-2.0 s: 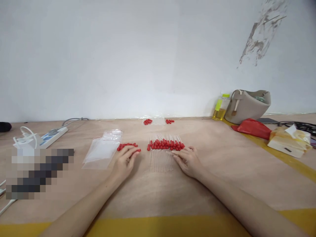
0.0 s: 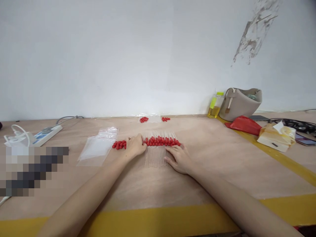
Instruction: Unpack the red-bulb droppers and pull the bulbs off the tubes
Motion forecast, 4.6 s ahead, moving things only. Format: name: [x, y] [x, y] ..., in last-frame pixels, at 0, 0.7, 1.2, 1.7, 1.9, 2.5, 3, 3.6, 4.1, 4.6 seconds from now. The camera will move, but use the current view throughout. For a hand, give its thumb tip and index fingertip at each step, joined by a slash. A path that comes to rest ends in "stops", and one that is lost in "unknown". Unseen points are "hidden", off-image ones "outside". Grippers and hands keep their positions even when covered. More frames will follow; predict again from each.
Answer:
red rubber bulb: [145, 142] [143, 151] [149, 154] [155, 163] [155, 164] [142, 151] [111, 138] [110, 142] [113, 142] hidden
clear glass tube: hidden [156, 144] [161, 152] [164, 164] [164, 164] [169, 152] [168, 156] hidden hidden hidden
left hand: [144, 143]/[142, 142] [140, 154]/[138, 156] [143, 158]/[143, 161] [155, 165]/[157, 162] [156, 166]/[156, 164] [139, 154]/[143, 150] [111, 138]/[108, 135] [115, 139]/[115, 141] [110, 138]/[112, 140] [152, 141]/[150, 138]
right hand: [166, 158]/[165, 149] [165, 168]/[165, 148] [168, 157]/[165, 148] [164, 164]/[162, 163] [165, 165]/[163, 165] [174, 154]/[172, 154] [170, 154]/[169, 153] [166, 164]/[166, 154] [168, 166]/[168, 152] [168, 168]/[167, 149]

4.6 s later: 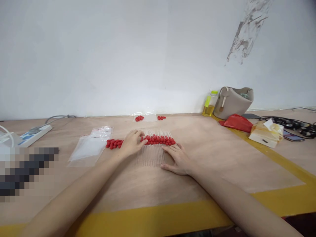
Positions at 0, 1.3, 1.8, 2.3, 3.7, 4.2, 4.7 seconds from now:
red rubber bulb: [143, 139] [145, 158] [146, 166] [122, 142] [111, 140] hidden hidden
clear glass tube: hidden [157, 156] [155, 166] [167, 145] hidden hidden hidden
red rubber bulb: hidden hidden hidden hidden hidden [141, 141] [143, 149]
left hand: [146, 140]/[144, 137] [140, 160]/[144, 158] [146, 168]/[148, 166] [118, 145]/[121, 143] [116, 137]/[113, 138] [136, 132]/[134, 129] unknown
right hand: [163, 167]/[162, 148] [163, 159]/[161, 150] [157, 166]/[156, 167] [173, 148]/[170, 148] [161, 162]/[162, 152] [163, 161]/[163, 148] [167, 155]/[167, 146]

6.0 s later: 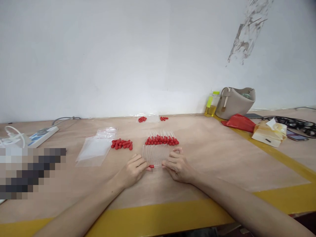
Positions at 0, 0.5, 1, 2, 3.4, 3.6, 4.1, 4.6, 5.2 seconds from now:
red rubber bulb: [151, 167] [125, 141] [124, 142] hidden hidden hidden hidden hidden hidden
clear glass tube: [160, 166] [169, 146] [167, 153] hidden hidden hidden hidden hidden hidden
red rubber bulb: hidden hidden hidden [170, 148] [144, 152] [144, 156] [145, 162] [125, 150] [114, 135]
clear glass tube: hidden hidden hidden hidden [156, 152] [156, 157] [155, 163] [167, 148] [161, 153]
left hand: [150, 168]/[150, 168] [124, 143]/[127, 140] [126, 145]/[124, 138] [164, 148]/[165, 145] [143, 156]/[144, 151] [146, 159]/[147, 156] [144, 163]/[145, 166] [131, 152]/[132, 153] [113, 138]/[113, 131]
right hand: [164, 165]/[164, 167] [172, 148]/[169, 148] [166, 152]/[165, 150] [172, 149]/[169, 148] [158, 154]/[155, 150] [156, 158]/[156, 158] [157, 162]/[158, 164] [166, 151]/[165, 152] [161, 152]/[160, 152]

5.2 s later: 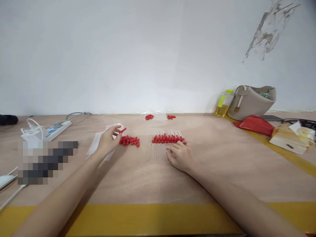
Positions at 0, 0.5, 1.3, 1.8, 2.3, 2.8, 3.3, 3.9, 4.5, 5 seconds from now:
red rubber bulb: hidden hidden [155, 138] [149, 133] [152, 154] [152, 161] [122, 144] [121, 146] [121, 146] hidden
clear glass tube: hidden hidden hidden hidden [163, 155] [161, 162] [171, 146] [165, 153] hidden hidden
left hand: [121, 134]/[122, 127] [129, 132]/[128, 133] [161, 139]/[156, 137] [149, 134]/[148, 131] [148, 157]/[150, 154] [151, 161]/[151, 163] [124, 145]/[125, 144] [117, 145]/[115, 145] [119, 143]/[116, 141] [135, 141]/[134, 143]
right hand: [168, 151]/[167, 150] [161, 162]/[164, 154] [178, 144]/[185, 150] [179, 144]/[180, 146] [164, 158]/[160, 153] [164, 162]/[162, 162] [172, 147]/[170, 147] [165, 153]/[165, 153] [164, 156]/[166, 149] [174, 148]/[172, 148]

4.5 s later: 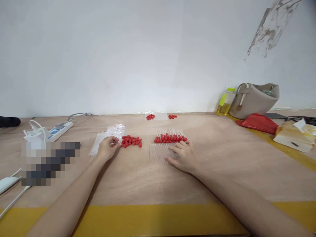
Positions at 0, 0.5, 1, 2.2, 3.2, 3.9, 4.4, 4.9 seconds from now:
red rubber bulb: hidden hidden [168, 135] [154, 161] [122, 145] [121, 147] stops
clear glass tube: hidden hidden hidden [163, 161] [171, 146] [171, 151] [160, 154] hidden
left hand: [121, 143]/[118, 142] [138, 141]/[136, 143] [172, 135]/[170, 133] [154, 163]/[154, 163] [118, 145]/[120, 144] [121, 149]/[118, 144] [123, 143]/[120, 142] [143, 153]/[145, 154]
right hand: [166, 156]/[169, 149] [177, 147]/[175, 148] [181, 145]/[180, 147] [164, 163]/[163, 163] [174, 150]/[169, 148] [170, 148]/[169, 150] [158, 155]/[162, 158] [176, 141]/[174, 142]

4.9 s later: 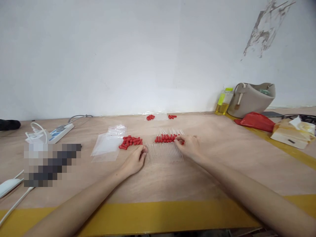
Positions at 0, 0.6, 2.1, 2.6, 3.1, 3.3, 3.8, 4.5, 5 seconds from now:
red rubber bulb: [157, 140] [157, 139] [148, 165] [134, 155] [127, 142] hidden hidden hidden hidden
clear glass tube: hidden hidden [157, 165] [171, 151] [158, 148] [150, 152] hidden hidden hidden
left hand: [145, 153]/[147, 154] [156, 139]/[154, 140] [144, 166]/[147, 168] [132, 157]/[137, 157] [130, 145]/[131, 138] [140, 138]/[139, 137] [144, 139]/[143, 141] [153, 161]/[145, 157] [165, 139]/[159, 138]
right hand: [177, 141]/[175, 142] [185, 143]/[183, 144] [162, 164]/[164, 167] [174, 150]/[173, 154] [159, 149]/[159, 152] [152, 152]/[153, 155] [144, 162]/[150, 158] [181, 139]/[182, 143] [185, 144]/[185, 148]

